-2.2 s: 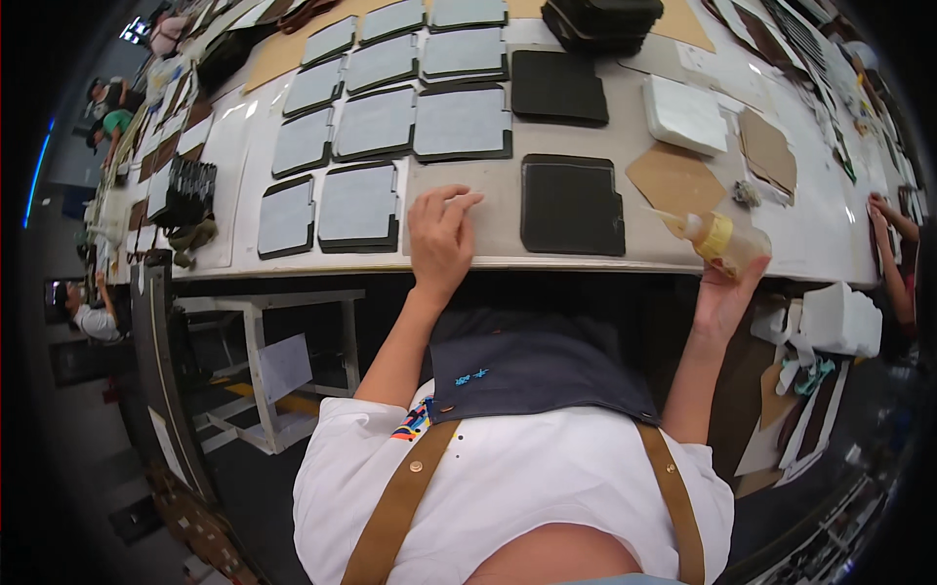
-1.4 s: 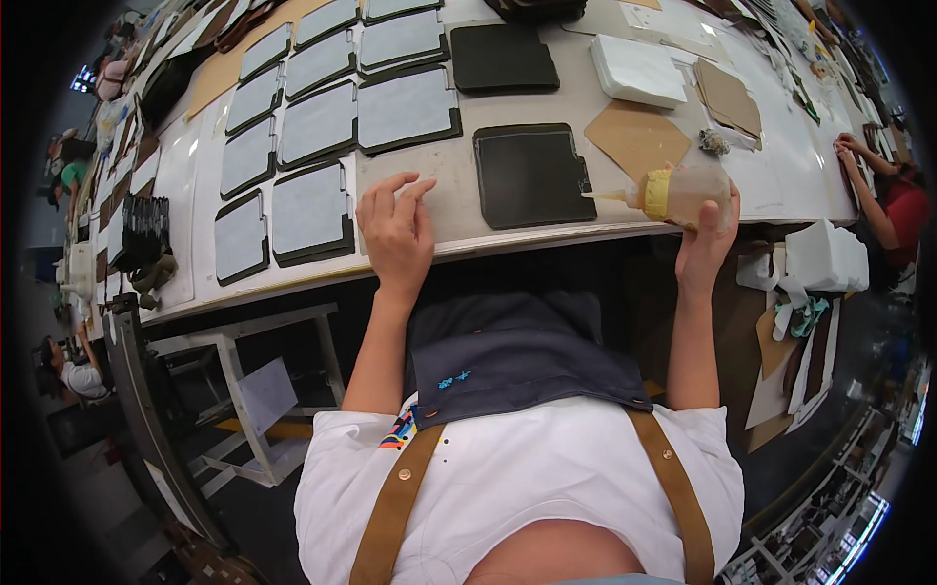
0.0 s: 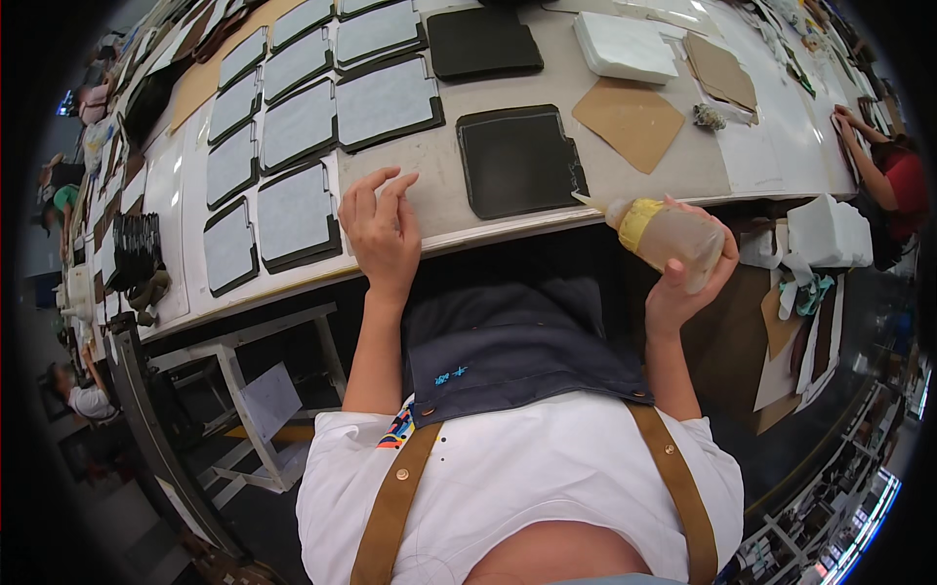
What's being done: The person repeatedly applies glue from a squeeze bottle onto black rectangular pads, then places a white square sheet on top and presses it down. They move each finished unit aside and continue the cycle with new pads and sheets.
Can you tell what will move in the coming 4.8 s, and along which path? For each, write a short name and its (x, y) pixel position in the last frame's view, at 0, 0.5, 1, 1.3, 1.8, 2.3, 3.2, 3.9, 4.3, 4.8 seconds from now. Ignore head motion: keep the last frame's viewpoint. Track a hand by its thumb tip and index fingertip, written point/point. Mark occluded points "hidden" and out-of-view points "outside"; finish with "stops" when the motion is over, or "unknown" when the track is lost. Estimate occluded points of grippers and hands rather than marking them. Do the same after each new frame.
glue squeeze bottle with yellow tape: (666, 238) (614, 238) (633, 186) (737, 158) (706, 148) stops
white square sheet: (627, 44) (627, 44) (627, 44) (627, 44) (627, 44) (618, 40) (705, 24) (530, 96) (544, 136) (536, 174)
left hand: (399, 195)/(412, 176) (401, 193)/(413, 177) (402, 195)/(414, 177) (400, 202)/(413, 180) (394, 202)/(407, 180) (394, 202)/(405, 182) (616, 89)/(622, 68) (507, 62)/(529, 66) (496, 100)/(520, 109) (490, 187)/(460, 129)
right hand: (671, 262)/(716, 220) (607, 275)/(670, 211) (700, 207)/(672, 159) (771, 187)/(758, 160) (689, 101)/(700, 82) (616, 59)/(619, 61) (733, 39)/(731, 43) (596, 139)/(619, 93) (595, 127)/(592, 120) (578, 162)/(583, 166)

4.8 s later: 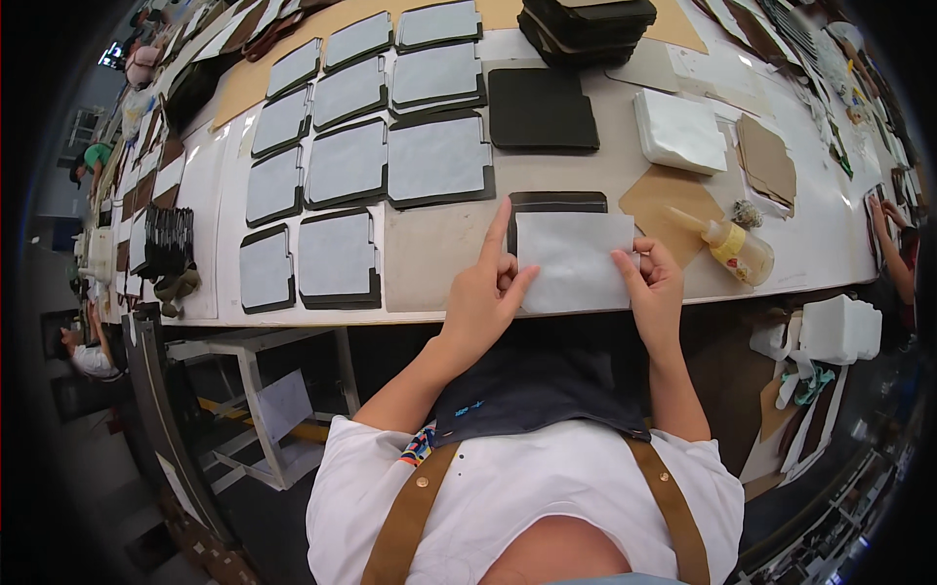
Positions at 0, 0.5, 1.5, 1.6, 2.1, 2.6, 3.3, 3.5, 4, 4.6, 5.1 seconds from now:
white square sheet: (575, 262) (561, 243) (560, 245) (560, 243) (560, 243) (559, 245) (568, 244) stops
left hand: (530, 267)/(509, 205) (525, 253)/(522, 225) (523, 256)/(518, 227) (523, 257)/(518, 228) (521, 258)/(516, 229) (519, 258)/(515, 229) (560, 279)/(542, 202) (567, 285)/(535, 200) (626, 313)/(615, 222) (528, 355)/(539, 276) (492, 305)/(489, 254)
right hand: (616, 252)/(620, 254) (601, 235)/(610, 236) (598, 242)/(602, 221) (598, 243)/(601, 223) (597, 245)/(602, 223) (597, 255)/(603, 224) (622, 246)/(640, 215) (636, 250)/(650, 223) (647, 262)/(662, 238) (625, 300)/(619, 290) (626, 299)/(625, 292)

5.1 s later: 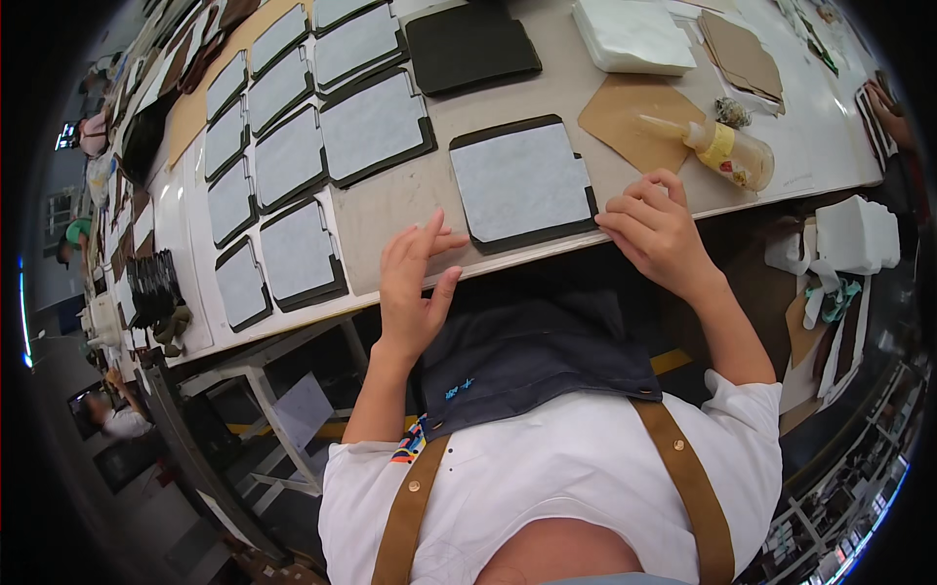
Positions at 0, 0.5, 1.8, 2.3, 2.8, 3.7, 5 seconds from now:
glue squeeze bottle with yellow tape: (731, 154) (731, 154) (731, 154) (731, 154) (731, 154) (750, 148) (669, 158)
black rectangular pad: (523, 183) (523, 183) (509, 186) (308, 183) (297, 160) (286, 160) (286, 160)
white square sheet: (521, 181) (521, 181) (505, 186) (306, 183) (295, 159) (284, 159) (284, 159)
left hand: (459, 265)/(441, 211) (437, 263)/(439, 228) (461, 182)/(439, 140) (264, 185)/(267, 182) (255, 175)/(252, 167) (446, 203)/(455, 178) unknown
right hand: (612, 230)/(608, 222) (615, 231)/(607, 222) (622, 225)/(613, 206) (623, 185)/(616, 168) (632, 182)/(625, 166) (775, 165)/(772, 139) (678, 163)/(717, 130)

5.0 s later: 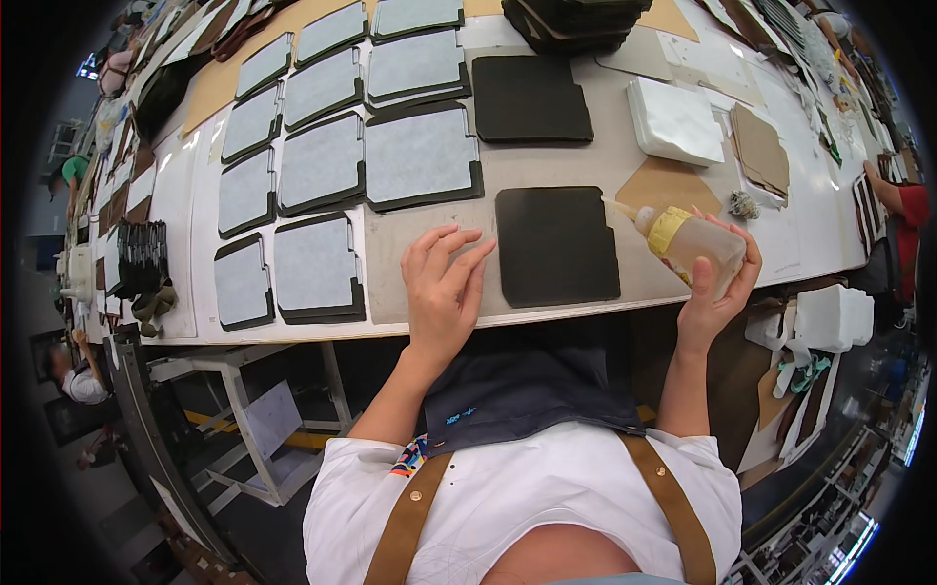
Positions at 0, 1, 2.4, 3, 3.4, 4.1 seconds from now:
glue squeeze bottle with yellow tape: (691, 247) (682, 255) (613, 193) (604, 198) (602, 240) (711, 188)
right hand: (699, 253)/(734, 227) (681, 269)/(727, 232) (632, 214)/(658, 144) (627, 214)/(635, 141) (632, 260)/(624, 174) (740, 202)/(740, 154)

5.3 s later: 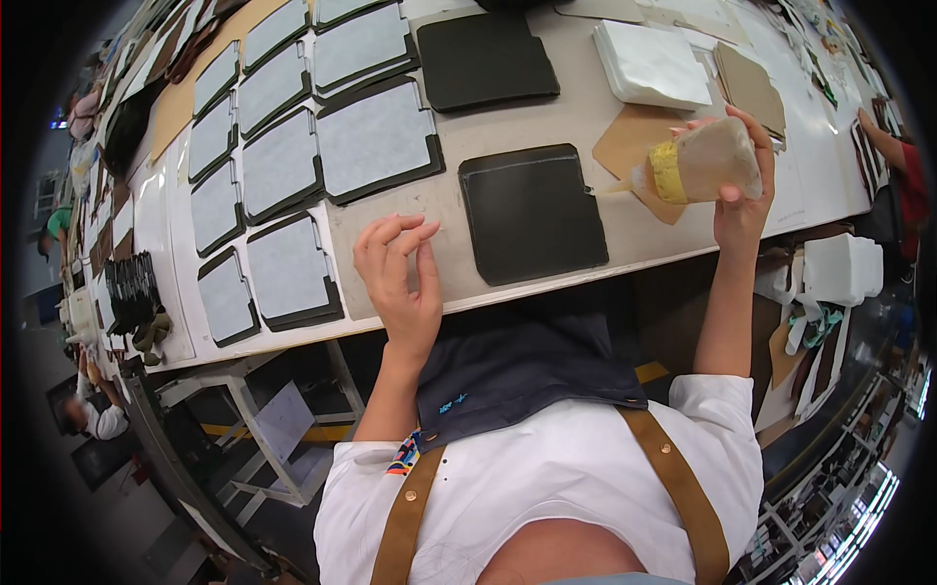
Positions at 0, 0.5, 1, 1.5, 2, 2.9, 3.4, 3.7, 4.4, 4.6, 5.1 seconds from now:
glue squeeze bottle with yellow tape: (701, 164) (704, 186) (700, 195) (729, 250) (686, 319) (578, 340) (767, 215) (737, 198) stops
white square sheet: (653, 61) (653, 61) (653, 61) (653, 61) (653, 61) (653, 61) (653, 61) (653, 61) (644, 56) (732, 48) (684, 15)
right hand: (724, 192)/(727, 107) (732, 218)/(727, 125) (729, 227)/(721, 130) (766, 274)/(747, 222) (665, 353)/(748, 308) (543, 388)/(644, 332) (795, 249)/(786, 212) (763, 197)/(795, 189) (650, 68)/(654, 74) (764, 70)/(755, 65) (761, 57)/(744, 50)

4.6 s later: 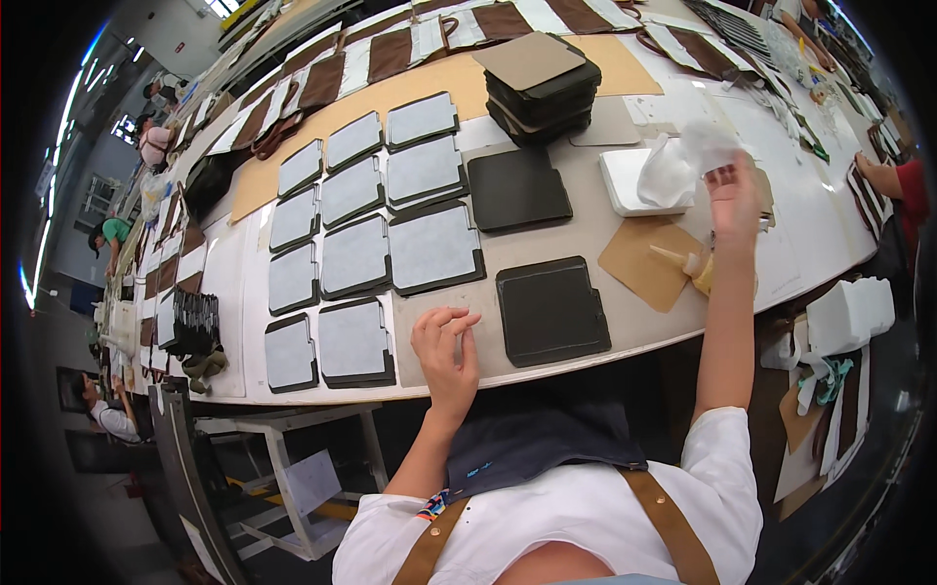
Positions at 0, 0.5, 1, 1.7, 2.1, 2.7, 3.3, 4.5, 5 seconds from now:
white square sheet: (709, 146) (636, 145) (572, 240) (553, 310) (556, 337) (552, 310) stops
left hand: (469, 330)/(475, 318) (576, 309)/(590, 265) (540, 250)/(557, 229) (524, 305)/(528, 276) (510, 327)/(517, 316) (518, 328)/(512, 300) (518, 330)/(509, 300) (515, 330)/(507, 301) (501, 324)/(501, 300)
right hand: (739, 156)/(731, 155) (699, 156)/(688, 155) (567, 329)/(572, 316) (590, 290)/(591, 290) (597, 323)/(600, 328) (587, 296)/(597, 297) (586, 295)/(597, 294) (587, 301)/(588, 282) (588, 301)/(589, 281)

